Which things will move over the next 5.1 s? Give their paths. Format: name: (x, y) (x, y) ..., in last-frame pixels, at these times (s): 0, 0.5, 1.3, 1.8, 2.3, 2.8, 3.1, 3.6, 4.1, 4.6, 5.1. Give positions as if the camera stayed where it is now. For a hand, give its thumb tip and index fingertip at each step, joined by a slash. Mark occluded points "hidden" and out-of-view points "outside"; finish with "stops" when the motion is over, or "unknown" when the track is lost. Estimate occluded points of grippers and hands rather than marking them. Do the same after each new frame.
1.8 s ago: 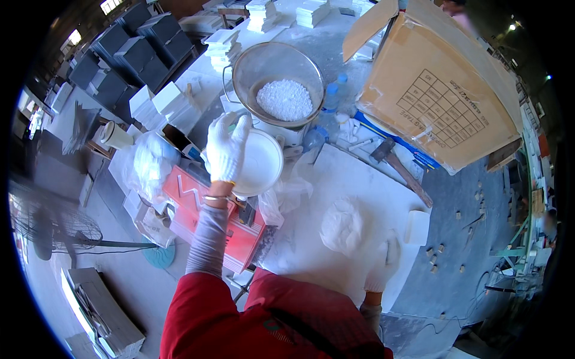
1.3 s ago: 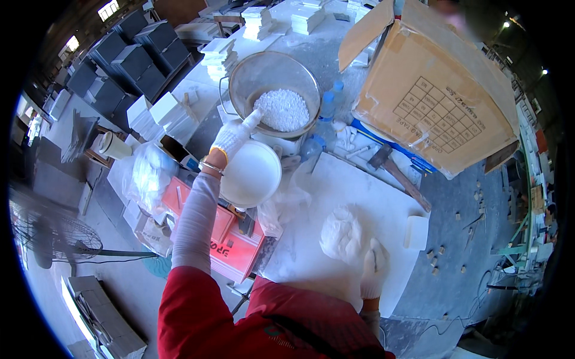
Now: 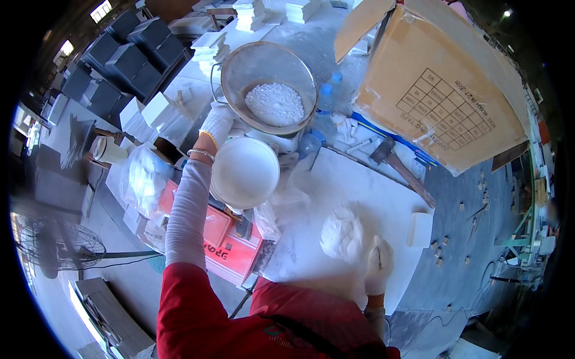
metal mesh sieve: (269, 87) (268, 88) (361, 227) (393, 265) (395, 267) (400, 268) (404, 270) (414, 268) stops
yellow bowl: hidden (269, 102) (347, 232) (381, 269) (381, 269) (385, 271) (389, 272) stops
left hand: (241, 118)/(244, 115) (236, 123)/(238, 116) (296, 227)/(298, 218) (358, 261)/(359, 258) (365, 259)/(366, 252) (363, 256)/(358, 255) (363, 257)/(358, 256) (375, 251)/(372, 249) (365, 249)/(371, 242) (376, 247)/(376, 240) (375, 248)/(377, 242)
right hand: (374, 250)/(378, 238) (370, 251)/(374, 239) (394, 252)/(406, 235) (411, 281)/(411, 276) (405, 294)/(408, 290) (406, 284)/(405, 283) (411, 287)/(412, 282) (420, 286)/(421, 281) stops

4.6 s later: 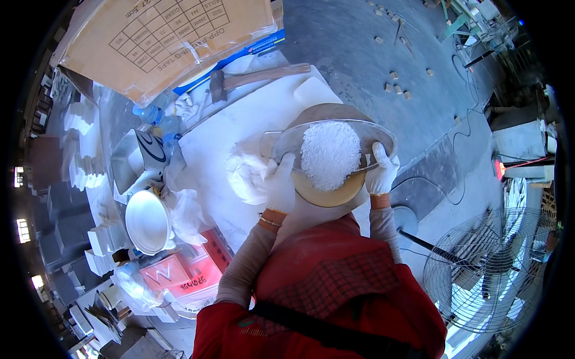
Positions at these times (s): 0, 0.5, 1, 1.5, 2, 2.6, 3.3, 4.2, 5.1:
metal mesh sieve: (334, 144) (333, 141) (334, 144) (333, 144) (328, 148) (333, 138) (341, 137) (355, 152) (129, 132)
left hand: (289, 156)/(289, 149) (291, 157)/(291, 149) (292, 159)/(296, 157) (292, 159)/(294, 155) (279, 169)/(277, 160) (285, 161)/(285, 154) (295, 154)/(285, 132) (293, 142)/(300, 118) (148, 180)/(146, 176)
right hand: (377, 145)/(379, 136) (375, 142)/(374, 133) (375, 151)/(375, 133) (370, 151)/(371, 134) (365, 150)/(368, 134) (369, 150)/(378, 134) (379, 144)/(383, 131) (365, 147)/(371, 135) (370, 160)/(376, 145)

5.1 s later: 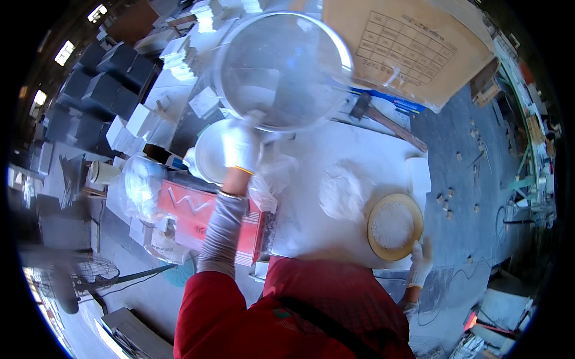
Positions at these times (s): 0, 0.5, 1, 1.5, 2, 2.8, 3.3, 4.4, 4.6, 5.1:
metal mesh sieve: (283, 72) (233, 82) (241, 82) stops
white bowl: (221, 153) (221, 153) (221, 153) (221, 153) (230, 150) (283, 165) (377, 213) (391, 205) (382, 201) (376, 207)
yellow bowl: (394, 226) (395, 226) (392, 216) (383, 137) (380, 142) stops
left hand: (259, 121)/(259, 116) (204, 110)/(212, 110) (201, 130)/(204, 122) (296, 184)/(297, 176) (233, 176)/(231, 159) (298, 206)/(296, 188) (370, 257)/(379, 242) (346, 187)/(346, 165) (354, 189)/(353, 169) (379, 206)/(380, 189)
right hand: (416, 242)/(423, 235) (408, 240)/(403, 243) (405, 235)/(403, 232) (395, 157)/(396, 157) (395, 181)/(399, 174) (352, 219)/(361, 189) (397, 231)/(404, 208) (399, 216)/(420, 202) (383, 214)/(408, 199) (386, 223)/(395, 208)

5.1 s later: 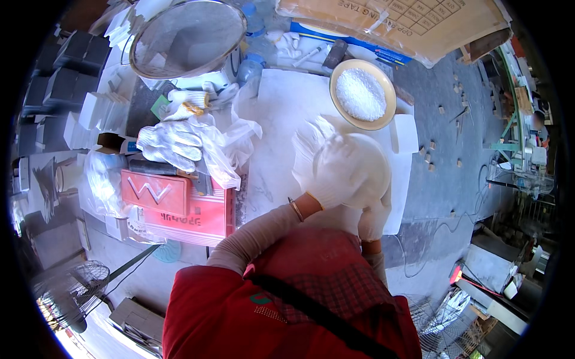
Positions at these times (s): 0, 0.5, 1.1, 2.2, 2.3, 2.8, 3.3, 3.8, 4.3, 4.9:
white bowl: (358, 171) (357, 169) (328, 112) (211, 23) (207, 24) (206, 22) (203, 22) (191, 28) (180, 35) (181, 34)
left hand: (361, 170)/(361, 150) (308, 144)/(311, 130) (308, 142)/(302, 123) (307, 138)/(299, 134) (307, 139)/(299, 135) (308, 140)/(300, 138) (309, 140)/(301, 138) (310, 140)/(303, 139) (309, 141)/(299, 124) (309, 139)/(301, 136)
right hand: (369, 190)/(379, 171) (372, 194)/(374, 179) (365, 135)/(360, 112) (225, 14)/outside (221, 14)/outside (221, 13)/outside (217, 14)/outside (210, 23)/(185, 6) (203, 31)/(166, 27) (206, 31)/(176, 24)

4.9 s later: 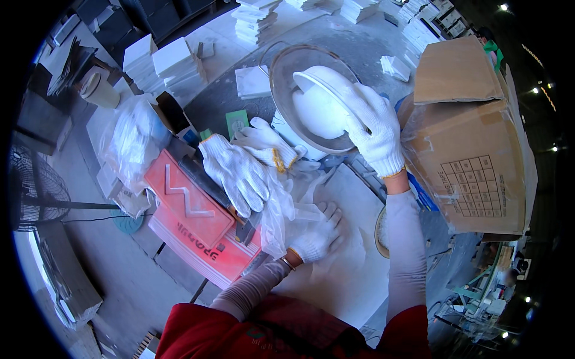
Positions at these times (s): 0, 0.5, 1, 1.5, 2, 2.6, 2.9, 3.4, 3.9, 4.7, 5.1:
white bowl: (331, 95) (342, 94) (353, 92) (360, 92) (367, 96) (422, 223) (401, 291) (387, 298) (385, 301) (380, 298) (378, 298)
left hand: (339, 238)/(333, 231) (338, 239)/(333, 230) (338, 238)/(333, 229) (337, 238)/(332, 228) (335, 237)/(338, 222) (338, 231)/(342, 214) (355, 244)/(363, 230) (353, 254)/(366, 250) (343, 273)/(360, 268) (351, 281)/(358, 277) (347, 260)/(360, 249)
right hand: (352, 116)/(342, 90) (359, 111)/(358, 84) (366, 114)/(369, 84) (365, 115)/(375, 86) (366, 119)/(380, 92) (415, 251)/(445, 242) (400, 311)/(416, 308) (387, 320)/(398, 314) (384, 322)/(392, 317) (384, 318)/(392, 312) (386, 316)/(396, 310)

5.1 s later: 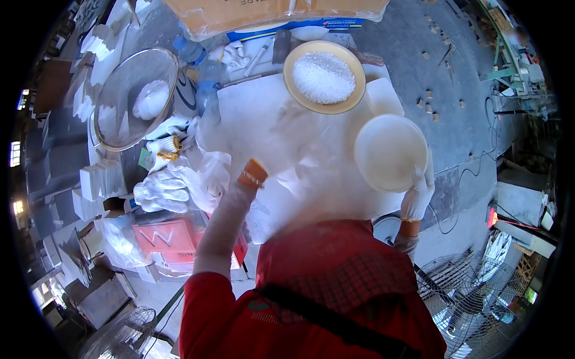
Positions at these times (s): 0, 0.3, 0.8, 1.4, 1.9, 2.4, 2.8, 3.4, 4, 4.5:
white bowl: (391, 153) (381, 152) (330, 156) (366, 151) (378, 156) (379, 153) (384, 152) (342, 153) (375, 157) (380, 157)
left hand: (314, 150)/(316, 128) (315, 165)/(325, 143) (327, 153)/(310, 132) (293, 126)/(290, 110) (316, 195)/(320, 169) (324, 162)/(325, 136) (321, 154)/(318, 134) (346, 161)/(334, 139) (320, 152)/(324, 135) (331, 161)/(337, 146)
right hand: (415, 166)/(425, 149) (402, 158)/(412, 140) (344, 163)/(356, 136) (398, 161)/(397, 143) (409, 168)/(409, 152) (410, 163)/(411, 145) (411, 162)/(416, 144) (360, 162)/(370, 140) (401, 171)/(398, 157) (408, 171)/(404, 155)

